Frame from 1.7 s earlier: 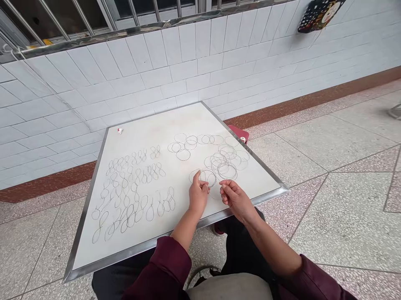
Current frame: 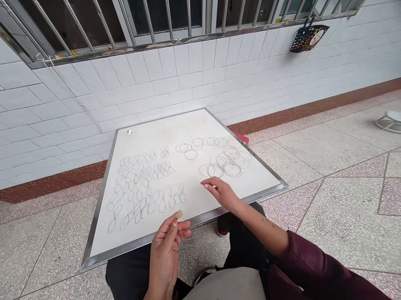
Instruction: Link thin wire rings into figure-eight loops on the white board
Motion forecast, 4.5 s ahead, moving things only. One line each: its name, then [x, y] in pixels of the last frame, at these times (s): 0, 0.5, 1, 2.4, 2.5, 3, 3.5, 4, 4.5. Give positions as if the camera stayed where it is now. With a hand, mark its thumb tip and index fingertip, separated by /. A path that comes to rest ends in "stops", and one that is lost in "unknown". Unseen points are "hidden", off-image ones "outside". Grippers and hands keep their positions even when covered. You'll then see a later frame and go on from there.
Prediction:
thin wire ring: [200, 188] [192, 233] [187, 248] [194, 252] [194, 252] [194, 250] [195, 252] [196, 253] [194, 246]
left hand: [177, 220]/[179, 213] [183, 236]/[189, 228] [184, 251]/[186, 232] [191, 252]/[187, 230] [192, 252]/[187, 230] [191, 248]/[185, 227] [195, 257]/[190, 231] [193, 256]/[184, 227] [187, 250]/[176, 223]
right hand: [205, 186]/[200, 186] [199, 225]/[191, 223] [198, 242]/[186, 243] [198, 248]/[192, 248] [197, 249]/[192, 247] [196, 250]/[190, 249] [196, 251]/[192, 251] [198, 251]/[189, 248] [205, 249]/[190, 231]

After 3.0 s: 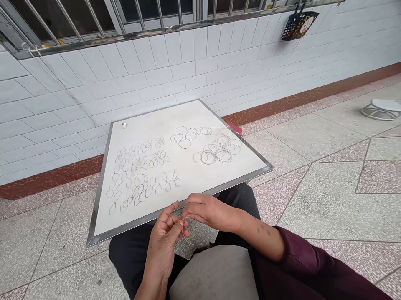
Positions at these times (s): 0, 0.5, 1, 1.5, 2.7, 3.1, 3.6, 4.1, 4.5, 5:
thin wire ring: [185, 219] [187, 221] [188, 222] [186, 216] [189, 225] [191, 227] [194, 234] [192, 231] [192, 229] [190, 226]
left hand: [183, 217]/[178, 203] [187, 224]/[183, 206] [185, 223]/[177, 203] [180, 219]/[170, 200] [179, 221]/[169, 202] [184, 222]/[173, 203] [192, 222]/[177, 201] [192, 223]/[178, 202] [192, 222]/[181, 202] [190, 223]/[178, 200]
right hand: [188, 219]/[183, 219] [188, 220]/[184, 221] [189, 220]/[182, 218] [194, 217]/[182, 204] [207, 228]/[182, 216] [210, 222]/[180, 220] [197, 225]/[185, 223] [191, 224]/[187, 221] [190, 222]/[188, 221] [186, 221]/[187, 219]

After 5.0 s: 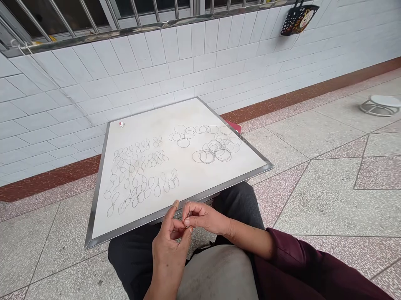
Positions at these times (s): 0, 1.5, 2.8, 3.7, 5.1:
right hand: [185, 224]/[186, 222] [186, 218]/[184, 220] [187, 215]/[183, 222] [185, 220]/[186, 224] [181, 221]/[182, 221]

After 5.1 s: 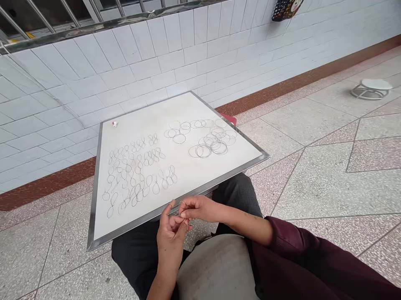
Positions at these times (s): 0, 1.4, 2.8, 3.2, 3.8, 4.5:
left hand: [187, 218]/[173, 203] [183, 216]/[173, 205] [178, 216]/[174, 206] [179, 221]/[180, 208] [176, 222]/[179, 206] [184, 219]/[170, 200]
right hand: [180, 217]/[182, 217] [179, 219]/[179, 219] [179, 229]/[182, 230] [180, 230]/[183, 230] [182, 230]/[184, 229] [179, 218]/[182, 219]

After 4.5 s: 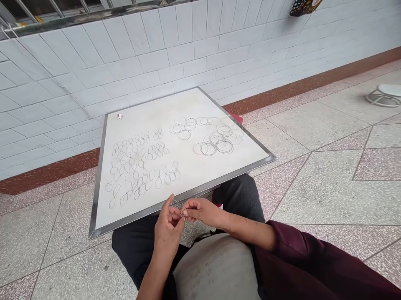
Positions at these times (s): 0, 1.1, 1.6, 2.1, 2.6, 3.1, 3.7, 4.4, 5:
thin wire ring: [182, 213] [179, 214] [179, 213] [180, 211] [180, 211] [179, 209] stops
left hand: [185, 215]/[173, 195] [179, 212]/[169, 198] [179, 212]/[170, 199] [180, 212]/[172, 199] [179, 213]/[174, 200] [179, 211]/[171, 198] stops

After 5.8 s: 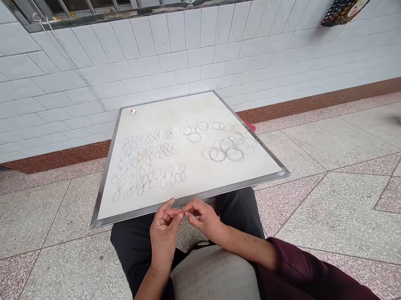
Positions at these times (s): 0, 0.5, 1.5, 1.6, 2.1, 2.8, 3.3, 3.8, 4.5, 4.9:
thin wire ring: [182, 212] [182, 212] [180, 214] [180, 215] [181, 215] [182, 216] [183, 218] stops
left hand: [182, 212]/[173, 200] [181, 214]/[171, 199] [181, 216]/[175, 204] [181, 216]/[174, 203] [182, 217]/[176, 204] [184, 220]/[177, 204] [185, 222]/[177, 203] [189, 224]/[178, 203] [189, 223]/[181, 204] [184, 220]/[175, 201]
right hand: [187, 214]/[185, 214] [183, 215]/[184, 214] [183, 220]/[185, 216] [184, 220]/[185, 216] [183, 218]/[184, 215] [183, 219]/[184, 219] [184, 221]/[185, 219] [188, 226]/[184, 221] [185, 224]/[186, 220] [184, 220]/[183, 219]

